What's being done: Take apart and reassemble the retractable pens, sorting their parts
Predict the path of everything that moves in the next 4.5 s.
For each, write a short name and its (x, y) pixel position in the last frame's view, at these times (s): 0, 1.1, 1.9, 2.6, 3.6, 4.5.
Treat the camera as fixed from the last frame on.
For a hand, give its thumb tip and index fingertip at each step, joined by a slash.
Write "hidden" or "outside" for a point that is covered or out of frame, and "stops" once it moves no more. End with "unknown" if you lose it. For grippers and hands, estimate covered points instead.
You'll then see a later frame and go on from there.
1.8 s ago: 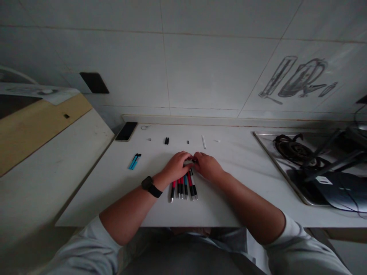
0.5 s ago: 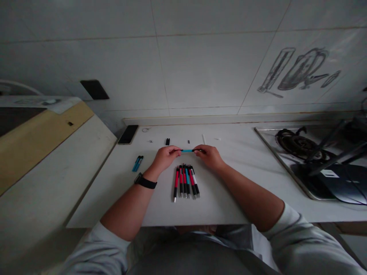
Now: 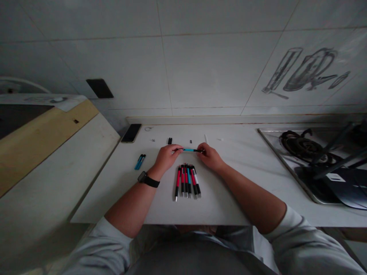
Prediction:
blue pen barrel: (187, 150) (188, 151) (188, 152) (178, 152) (148, 155) (145, 162)
left hand: (182, 150)/(184, 149) (183, 152)/(185, 150) (184, 152)/(186, 150) (176, 150)/(177, 151) (153, 147)/(152, 145) (150, 155)/(150, 154)

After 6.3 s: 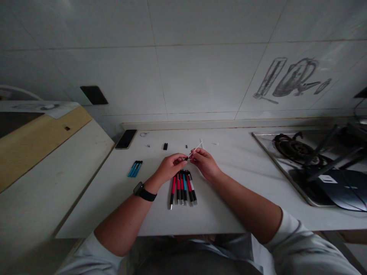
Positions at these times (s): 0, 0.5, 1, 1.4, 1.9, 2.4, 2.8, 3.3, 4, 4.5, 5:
black pen grip section: (186, 159) (178, 161) (174, 161) (175, 162) (176, 162) (177, 162) (178, 162) (179, 163) (172, 156) (169, 155) (168, 155)
white ink refill: (196, 150) (195, 151) (207, 141) (205, 145) (204, 144) (202, 144) stops
small pen spring: hidden hidden hidden hidden hidden hidden hidden (185, 160) (196, 150) (189, 146) (188, 146)
left hand: (186, 163)/(187, 159) (184, 162)/(186, 161) (180, 160)/(181, 162) (182, 161)/(182, 163) (182, 162)/(183, 163) (182, 163)/(184, 164) (183, 163)/(185, 163) (182, 163)/(186, 162) (179, 157)/(177, 156) (175, 154)/(175, 154) (175, 153)/(174, 154)
right hand: (193, 153)/(193, 154) (194, 152)/(194, 154) (207, 145)/(206, 143) (207, 148)/(206, 145) (206, 151)/(203, 149) (206, 150)/(202, 149) (200, 151)/(197, 151) (184, 159)/(187, 163) (199, 148)/(199, 149) (193, 146)/(191, 147) (191, 145)/(190, 146)

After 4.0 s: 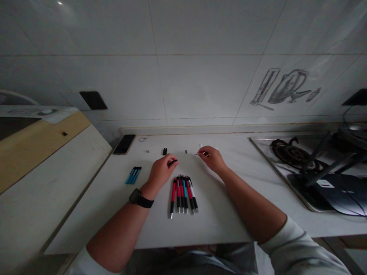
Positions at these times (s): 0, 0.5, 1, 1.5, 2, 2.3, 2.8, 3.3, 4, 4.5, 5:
black pen grip section: (171, 162) (168, 160) (167, 160) (172, 156) (181, 163) (176, 156) (176, 160) (180, 160) (179, 159) (179, 160) (180, 162)
small pen spring: (196, 155) (189, 151) stops
left hand: (178, 163)/(176, 162) (175, 159)/(174, 160) (175, 159)/(174, 160) (171, 159)/(174, 154) (182, 168)/(183, 157) (175, 162)/(177, 154) (175, 162)/(177, 159) (176, 161)/(177, 163) (175, 158)/(173, 164) (175, 158)/(173, 165) (148, 148)/(150, 148)
right hand: (199, 154)/(198, 155) (192, 151)/(191, 152) (190, 150)/(189, 151) (189, 151)/(187, 151) (182, 159)/(183, 159) (183, 159)/(183, 156) (178, 160)/(179, 160) (182, 158)/(184, 165) (181, 160)/(181, 161) (182, 162)/(183, 160) (182, 164)/(182, 162)

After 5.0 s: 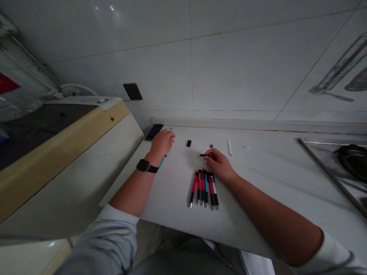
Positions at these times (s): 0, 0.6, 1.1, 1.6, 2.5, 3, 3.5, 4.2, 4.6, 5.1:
black pen grip section: (203, 155) (202, 157) (203, 157) (204, 156) (189, 142) stops
left hand: (174, 138)/(176, 138) (175, 141)/(177, 142) (174, 142)/(176, 140) (199, 164)/(206, 152) (191, 149)/(193, 142) unknown
right hand: (205, 158)/(206, 156) (204, 159)/(204, 157) (204, 159)/(203, 157) (204, 157)/(207, 148) (205, 157)/(204, 151) (204, 158)/(203, 151) (203, 161)/(201, 155) (194, 161)/(196, 161) (200, 161)/(201, 160) (200, 160)/(198, 160)

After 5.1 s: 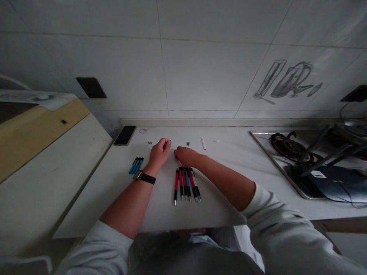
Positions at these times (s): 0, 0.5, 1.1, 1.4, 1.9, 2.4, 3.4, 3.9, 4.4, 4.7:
left hand: (170, 143)/(171, 143) (173, 145)/(174, 146) (175, 148)/(176, 148) (176, 148)/(177, 148) (175, 149)/(176, 148) (176, 149)/(176, 148) stops
right hand: (179, 158)/(177, 158) (223, 134)/(222, 135) (223, 141)/(221, 141) stops

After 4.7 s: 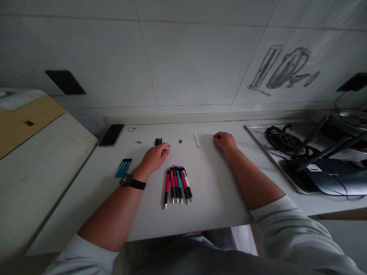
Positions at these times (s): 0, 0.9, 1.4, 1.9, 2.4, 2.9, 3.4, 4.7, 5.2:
white pen with black grip: (188, 183) (188, 183) (188, 183) (188, 183) (188, 183) (188, 165) (183, 153) stops
left hand: (169, 150)/(170, 147) (169, 151)/(171, 146) (168, 151)/(171, 147) (170, 151)/(171, 154) (174, 155)/(175, 158) (178, 158)/(178, 157) (175, 154)/(175, 153) (172, 153)/(174, 151) (172, 153)/(173, 151)
right hand: (216, 139)/(214, 137) (216, 139)/(216, 139) (219, 137)/(218, 138) (189, 162)/(187, 159) (185, 173)/(182, 164) (193, 165)/(188, 159) (189, 157)/(186, 154) (189, 152)/(187, 155) (190, 153)/(188, 150)

